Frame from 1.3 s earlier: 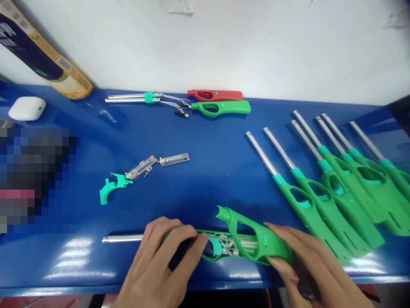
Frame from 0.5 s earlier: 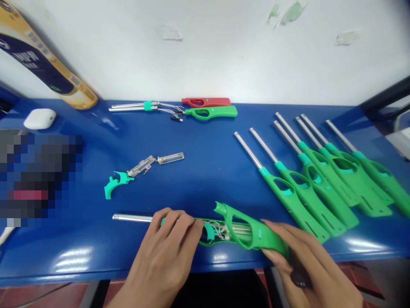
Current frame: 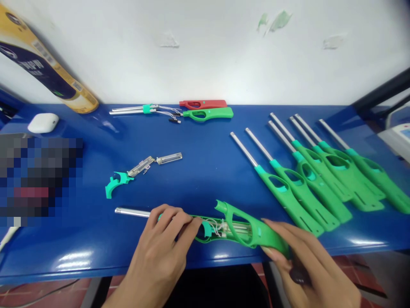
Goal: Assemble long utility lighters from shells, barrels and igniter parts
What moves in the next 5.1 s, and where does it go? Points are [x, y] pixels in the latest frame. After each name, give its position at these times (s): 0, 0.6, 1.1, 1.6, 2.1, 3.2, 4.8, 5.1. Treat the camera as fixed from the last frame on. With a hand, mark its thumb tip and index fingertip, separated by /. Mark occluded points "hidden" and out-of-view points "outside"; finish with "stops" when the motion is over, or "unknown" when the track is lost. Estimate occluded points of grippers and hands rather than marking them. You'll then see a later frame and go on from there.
green lighter body with metal barrel: [205, 228] [205, 227] [194, 226] [190, 225] [189, 223] [187, 222] [185, 241] [186, 236]
green lighter shell half: [252, 228] [251, 230] [228, 233] [221, 231] [220, 229] [217, 229] [216, 237] [219, 237]
small dark-handled screwdriver: [299, 273] [299, 276] [275, 276] [258, 267] [254, 262] [253, 261] hidden [266, 265]
left hand: [183, 226]/[203, 222] [177, 227]/[202, 222] [167, 228]/[184, 213] [159, 226]/[188, 216] [161, 224]/[187, 215] [165, 222]/[188, 216] [161, 247]/[181, 230] [163, 242]/[176, 235]
right hand: [269, 247]/[267, 227] [268, 246]/[265, 227] [249, 247]/[244, 222] [238, 245]/[231, 219] [236, 242]/[230, 217] [237, 243]/[230, 216] unknown

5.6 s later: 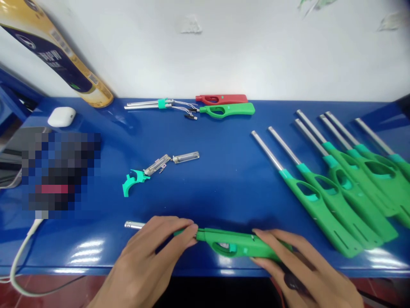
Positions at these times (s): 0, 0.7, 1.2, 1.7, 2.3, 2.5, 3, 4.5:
green lighter body with metal barrel: [205, 236] [201, 226] [200, 226] [200, 226] [202, 229] [203, 229] [203, 226] [207, 224]
green lighter shell half: [240, 243] [228, 233] [226, 232] [221, 238] [222, 242] [223, 241] [224, 239] [221, 234]
small dark-handled screwdriver: [295, 281] [233, 263] [227, 258] [237, 258] [245, 261] [246, 260] [248, 255] [224, 237]
left hand: [174, 245]/[197, 232] [185, 227]/[200, 225] [183, 227]/[201, 224] [185, 226]/[201, 225] [183, 227]/[200, 229] [182, 226]/[201, 231] [182, 224]/[201, 231] [188, 223]/[202, 227]
right hand: [268, 256]/[257, 232] [212, 251]/[207, 220] [207, 239]/[204, 217] [211, 233]/[207, 223] [214, 235]/[208, 226] [213, 235]/[207, 226] [213, 234]/[207, 224] [233, 233]/[211, 223]

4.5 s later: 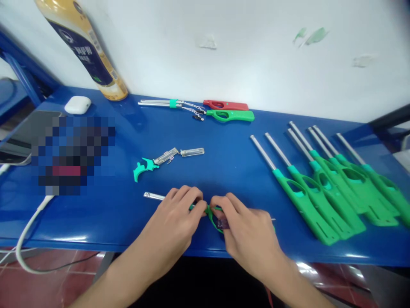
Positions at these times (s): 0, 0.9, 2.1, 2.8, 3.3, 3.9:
green lighter body with metal barrel: [208, 210] [205, 232] [214, 235] [212, 230] [222, 237] [209, 216]
green lighter shell half: [221, 219] [232, 233] [228, 233] [227, 230] [228, 235] [231, 227]
small dark-handled screwdriver: [224, 222] [271, 259] [249, 264] [249, 268] [251, 271] [244, 246]
left hand: [192, 208]/[204, 213] [189, 226]/[210, 219] [196, 234]/[224, 240] [200, 237]/[223, 234] [180, 240]/[222, 234] [178, 215]/[215, 208]
right hand: [232, 220]/[213, 209] [243, 246]/[245, 237] [235, 241]/[231, 235] [233, 239]/[231, 229] [234, 243]/[232, 236] [220, 239]/[223, 210]

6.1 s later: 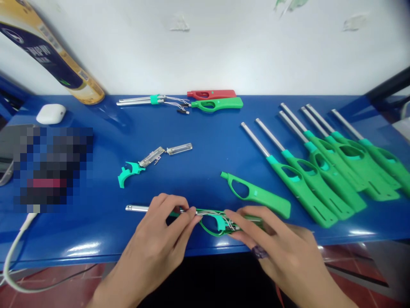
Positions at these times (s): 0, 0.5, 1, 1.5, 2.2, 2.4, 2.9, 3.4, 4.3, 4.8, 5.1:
green lighter body with metal barrel: [204, 217] [206, 218] [210, 218] [212, 217] [214, 217] stops
small dark-handled screwdriver: [260, 252] [253, 247] [253, 249] [254, 248] [253, 248] [253, 248] [253, 248] [253, 248] [272, 242] [269, 246] [268, 245]
left hand: [189, 215]/[198, 215] [178, 218]/[210, 212] [195, 222]/[212, 214] [195, 220]/[210, 212] [197, 218]/[213, 212] [197, 220]/[212, 214] [192, 217]/[212, 214] [195, 219]/[210, 210] [190, 219]/[211, 212] [198, 223]/[220, 216] [211, 224]/[232, 217]
right hand: [243, 231]/[226, 215] [261, 229]/[220, 214] [258, 229]/[225, 216] [256, 226]/[226, 217] [251, 225]/[225, 216] [251, 225]/[224, 216] [254, 225]/[225, 215] [259, 227]/[224, 215] [281, 229]/[240, 212] [275, 219]/[239, 210] [268, 220]/[239, 210]

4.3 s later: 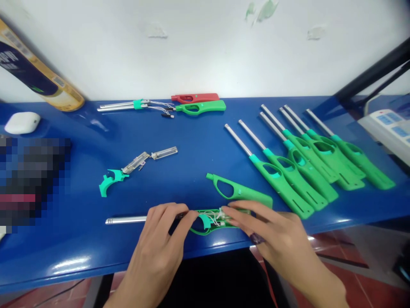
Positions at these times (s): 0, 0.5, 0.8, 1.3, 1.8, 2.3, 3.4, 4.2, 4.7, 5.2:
green lighter body with metal barrel: [200, 219] [202, 218] [202, 218] [205, 217] [204, 218] [205, 218] [190, 222] [185, 230] [189, 223] [183, 222]
green lighter shell half: [241, 191] [241, 191] [241, 191] [241, 191] [241, 191] [241, 191] [241, 189] [243, 194] [222, 227] [215, 223]
small dark-handled screwdriver: [256, 239] [252, 243] [252, 242] [252, 242] [251, 239] [252, 244] [265, 212] [284, 216] [261, 254] [248, 245]
left hand: [177, 223]/[197, 215] [184, 226]/[206, 218] [198, 226]/[218, 218] [196, 229]/[218, 221] [195, 228]/[219, 221] [194, 227]/[220, 220] [154, 226]/[173, 219] [172, 220]/[185, 195] [151, 236]/[183, 220] [165, 223]/[183, 214]
right hand: [264, 226]/[226, 212] [257, 216]/[225, 210] [251, 217]/[225, 211] [247, 215]/[224, 210] [243, 213]/[223, 211] [260, 221]/[223, 210] [264, 197]/[251, 185] [268, 204]/[250, 184] [249, 233]/[230, 216] [239, 225]/[222, 212]

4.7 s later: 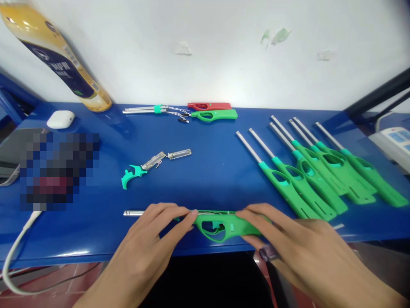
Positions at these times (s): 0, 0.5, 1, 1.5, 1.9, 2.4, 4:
green lighter body with metal barrel: [201, 219] [195, 218] [195, 217] [197, 216] [200, 218] [200, 225] [186, 212]
green lighter shell half: [232, 225] [225, 221] [225, 220] [228, 220] [233, 220] [234, 231] [215, 210]
small dark-handled screwdriver: [269, 252] [256, 244] [253, 244] [257, 238] [262, 243] [274, 266] [358, 246]
left hand: [165, 228]/[196, 215] [177, 218]/[195, 210] [173, 218]/[196, 209] [170, 216]/[195, 209] [182, 220]/[198, 207] [163, 229]/[192, 216] [178, 224]/[196, 206]
right hand: [258, 232]/[239, 216] [248, 225]/[232, 213] [261, 226]/[228, 213] [240, 229]/[229, 209] [267, 223]/[237, 212] [252, 237]/[239, 221] [345, 254]/[310, 261]

